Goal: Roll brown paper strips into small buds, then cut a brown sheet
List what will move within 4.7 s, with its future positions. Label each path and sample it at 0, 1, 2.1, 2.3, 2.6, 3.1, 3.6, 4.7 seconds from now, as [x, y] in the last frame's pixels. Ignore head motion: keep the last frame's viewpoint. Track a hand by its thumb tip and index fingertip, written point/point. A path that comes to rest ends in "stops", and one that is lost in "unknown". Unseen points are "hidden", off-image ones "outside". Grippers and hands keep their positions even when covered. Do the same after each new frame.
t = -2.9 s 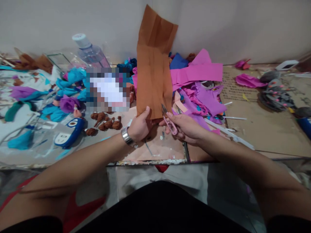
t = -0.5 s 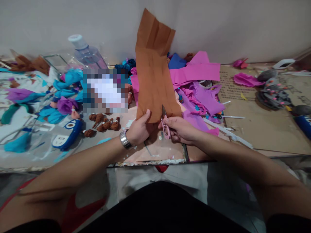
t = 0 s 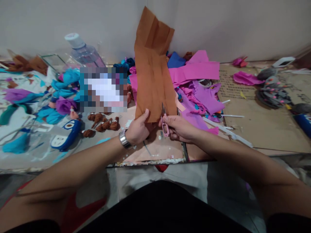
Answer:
left hand: [152, 107]/[157, 105] [151, 106]/[158, 107] [150, 108]/[159, 108] [150, 108]/[160, 109] [150, 108]/[159, 107] [149, 107]/[158, 105] [150, 107]/[157, 104] [133, 94]/[150, 96]

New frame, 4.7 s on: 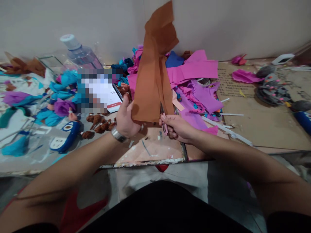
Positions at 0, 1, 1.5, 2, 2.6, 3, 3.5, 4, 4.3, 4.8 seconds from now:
brown crepe paper sheet: [153, 69] [173, 78] [160, 87] [160, 82] [157, 78] [156, 86] [155, 88] [157, 90] [171, 92] [174, 94]
pink-handled scissors: [164, 120] [163, 128] [161, 122] [163, 120] [166, 116] [165, 119] [160, 124] [171, 111] [189, 93] [190, 89]
left hand: [130, 94]/[147, 96] [157, 118]/[156, 115] [143, 107]/[142, 98] [146, 114]/[146, 109] [156, 123]/[157, 118] [148, 104]/[147, 106] [143, 100]/[140, 102] [140, 103]/[149, 107] [152, 121]/[164, 123] [158, 119]/[159, 109]
right hand: [159, 115]/[161, 125] [155, 120]/[159, 126] [157, 117]/[159, 127] [160, 113]/[158, 123] [162, 112]/[164, 123] [158, 119]/[165, 127] [154, 128]/[163, 133] [169, 113]/[169, 118] [188, 86]/[183, 96] [191, 82]/[182, 96]

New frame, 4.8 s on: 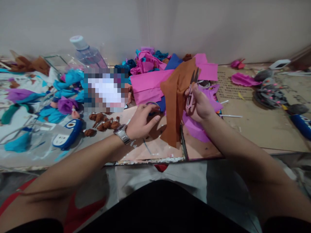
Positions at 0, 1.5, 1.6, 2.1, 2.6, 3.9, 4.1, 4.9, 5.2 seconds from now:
brown crepe paper sheet: [176, 95] [165, 121] [162, 119] [163, 98] [175, 102] [173, 105] [173, 103] [164, 102] [164, 102]
pink-handled scissors: [191, 91] [180, 102] [184, 92] [196, 15] [170, 11] [161, 65] [162, 69] [160, 66] [159, 66]
left hand: [160, 118]/[161, 109] [146, 117]/[148, 112] [143, 114]/[147, 109] [146, 104]/[144, 101] [154, 107]/[147, 90] [162, 113]/[163, 105] [161, 111]/[162, 105] [152, 105]/[151, 99] [155, 110]/[155, 103]
right hand: [193, 83]/[183, 97] [179, 86]/[176, 95] [185, 74]/[183, 86] [198, 21]/[190, 38] [166, 50]/[168, 56] [157, 68]/[162, 71] [156, 72]/[161, 75] [156, 67]/[158, 70] [156, 68]/[158, 70]

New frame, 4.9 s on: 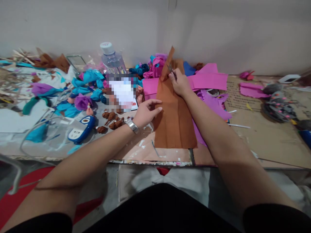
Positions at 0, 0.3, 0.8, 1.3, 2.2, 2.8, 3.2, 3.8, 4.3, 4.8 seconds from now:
brown crepe paper sheet: [173, 107] [174, 107] [175, 108] [173, 101] [171, 100] [173, 101] stops
pink-handled scissors: [173, 72] [171, 72] [184, 96] [176, 122] [174, 139] [175, 136] stops
left hand: [162, 109]/[161, 103] [166, 114]/[166, 107] [167, 120]/[168, 106] [162, 115]/[163, 100] [165, 118]/[165, 104] [167, 118]/[167, 105] [166, 119]/[167, 104] [167, 118]/[167, 107] stops
right hand: [169, 73]/[170, 76] [168, 74]/[170, 76] [179, 100]/[182, 106] [171, 115]/[167, 122] [173, 139]/[168, 141] [172, 138]/[169, 148] [172, 135]/[170, 143] stops

